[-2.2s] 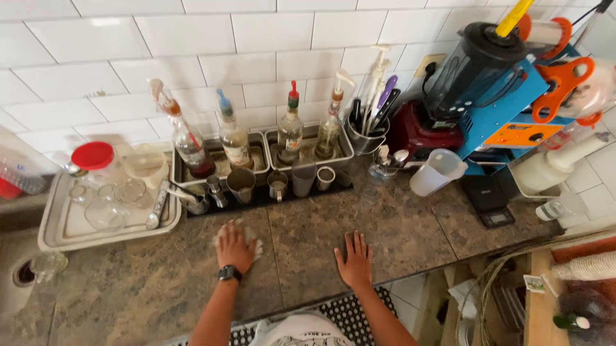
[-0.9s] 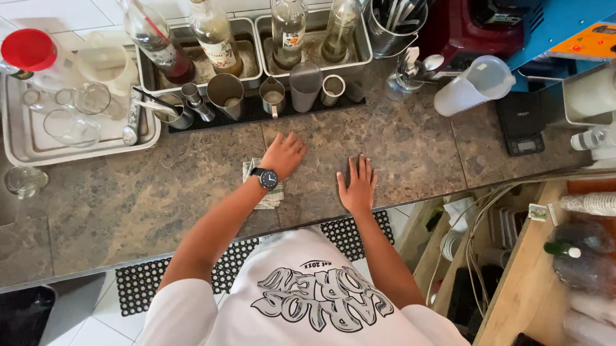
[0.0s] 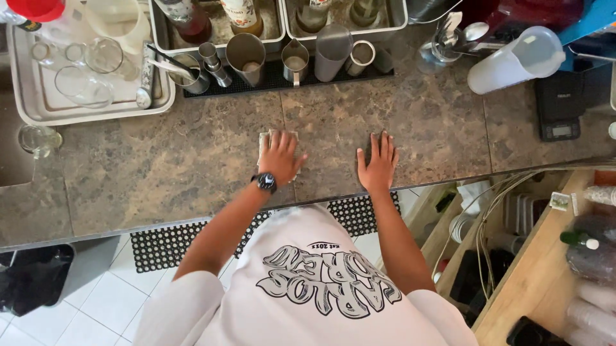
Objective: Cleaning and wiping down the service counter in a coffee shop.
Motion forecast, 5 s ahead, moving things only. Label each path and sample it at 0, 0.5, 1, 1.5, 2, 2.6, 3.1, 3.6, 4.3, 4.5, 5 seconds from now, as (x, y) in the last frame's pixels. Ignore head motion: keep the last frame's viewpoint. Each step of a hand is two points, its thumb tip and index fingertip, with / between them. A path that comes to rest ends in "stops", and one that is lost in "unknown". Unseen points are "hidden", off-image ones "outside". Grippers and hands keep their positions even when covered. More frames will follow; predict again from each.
small folded patterned cleaning cloth: (278, 156) (272, 131) (230, 131) (220, 154) (272, 162) (296, 135) (252, 136) (330, 163) (328, 166) (284, 144) (361, 151)
left hand: (304, 155)/(292, 137) (295, 141)/(285, 116) (256, 140)/(244, 114) (248, 166)/(240, 139) (291, 179)/(290, 148) (316, 150)/(308, 125) (279, 145)/(262, 119) (344, 181)/(343, 150) (341, 182)/(338, 150) (308, 155)/(293, 126) (347, 142)/(346, 119)
right hand: (358, 149)/(372, 134) (360, 149)/(372, 134) (361, 151)/(373, 135) (358, 151)/(372, 135) (362, 152)/(373, 137) (361, 153)/(372, 138) (362, 153)/(374, 136) (366, 150)/(374, 136) (365, 152)/(377, 135) (363, 153)/(375, 137) (347, 157)/(365, 131)

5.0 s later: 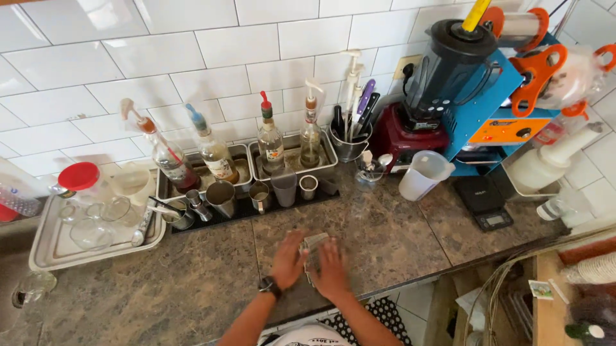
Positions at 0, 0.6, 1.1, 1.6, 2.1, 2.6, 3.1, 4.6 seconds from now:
small folded patterned cleaning cloth: (316, 256) (321, 241) (345, 258) (307, 275) (334, 244) (382, 259) (370, 262) (372, 257)
left hand: (304, 251)/(302, 232) (252, 261)/(235, 243) (255, 263)/(239, 245) (253, 262)/(237, 244) (253, 261)/(236, 242) (255, 263)/(239, 244) (253, 260)/(237, 243) (250, 260)/(235, 241)
right hand: (311, 265)/(322, 240) (301, 246)/(313, 226) (331, 265)/(333, 248) (296, 288)/(293, 270) (320, 249)/(326, 233) (362, 257)/(371, 240) (354, 259)/(356, 260) (353, 254)/(363, 237)

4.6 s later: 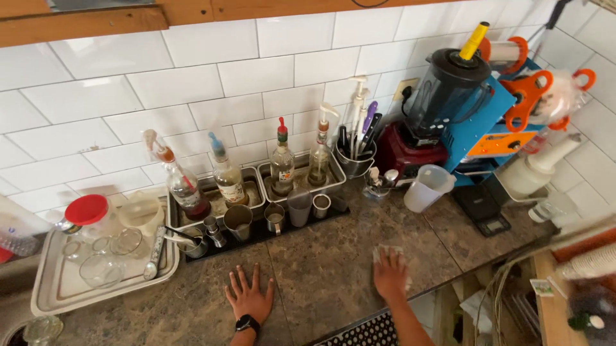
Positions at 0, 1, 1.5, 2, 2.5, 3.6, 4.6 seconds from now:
small folded patterned cleaning cloth: (391, 267) (309, 307) (305, 281) (354, 281) (335, 297) (317, 287) (333, 304)
left hand: (274, 282)/(255, 264) (276, 297)/(260, 274) stops
right hand: (371, 265)/(379, 248) (305, 318)/(295, 303) (293, 294)/(291, 271) (335, 280)/(344, 262) (322, 308)/(321, 288) (302, 294)/(306, 273) (322, 313)/(317, 297)

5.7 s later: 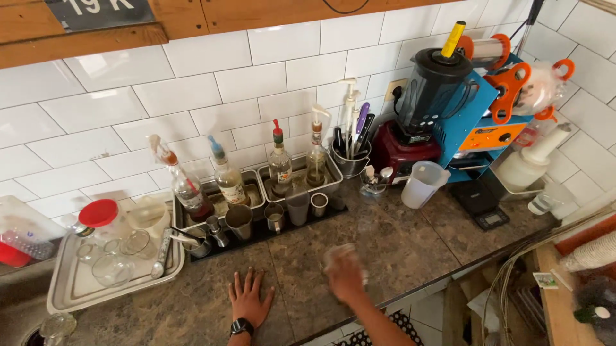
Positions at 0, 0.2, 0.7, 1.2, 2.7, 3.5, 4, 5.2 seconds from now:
small folded patterned cleaning cloth: (345, 264) (338, 293) (345, 278) (362, 265) (364, 282) (370, 268) (372, 272) (360, 287)
right hand: (330, 270)/(337, 251) (331, 302)/(324, 291) (336, 288)/(335, 276) (349, 271)/(350, 252) (356, 289)/(353, 273) (353, 272)/(355, 254) (355, 277)/(356, 263) (344, 292)/(344, 283)

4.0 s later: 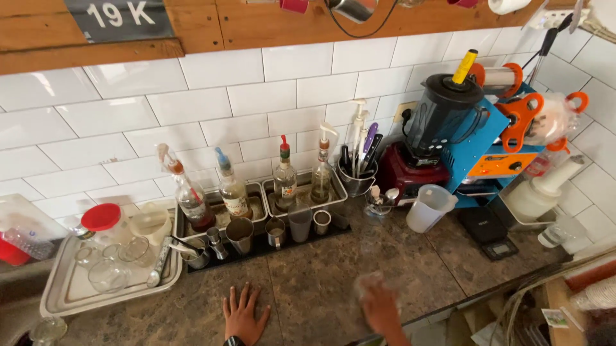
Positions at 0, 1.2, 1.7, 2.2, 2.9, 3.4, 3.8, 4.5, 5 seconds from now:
small folded patterned cleaning cloth: (374, 291) (361, 306) (333, 302) (379, 272) (362, 275) (391, 274) (345, 301) (343, 302) (354, 287)
right hand: (357, 295)/(358, 280) (345, 311)/(345, 301) (323, 313)/(320, 293) (364, 269)/(372, 255) (348, 279)/(352, 261) (370, 270)/(381, 254) (338, 313)/(332, 295) (335, 313)/(329, 295) (343, 295)/(341, 278)

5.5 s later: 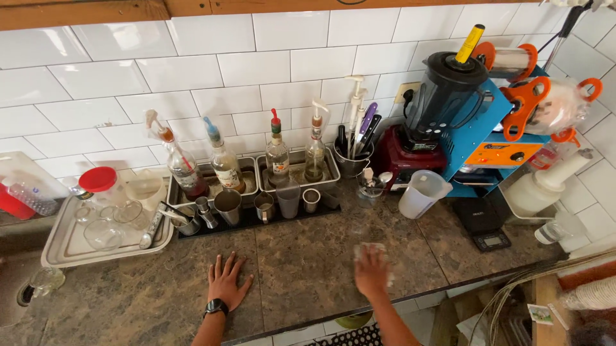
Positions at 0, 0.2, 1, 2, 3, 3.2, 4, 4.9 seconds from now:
small folded patterned cleaning cloth: (372, 263) (330, 274) (342, 283) (371, 260) (366, 277) (370, 264) (339, 280) (377, 278)
right hand: (354, 261)/(363, 244) (317, 286)/(316, 267) (330, 293)/(326, 274) (354, 259)/(363, 243) (350, 286)/(350, 267) (350, 267)/(355, 249) (327, 287)/(325, 270) (359, 284)/(361, 266)

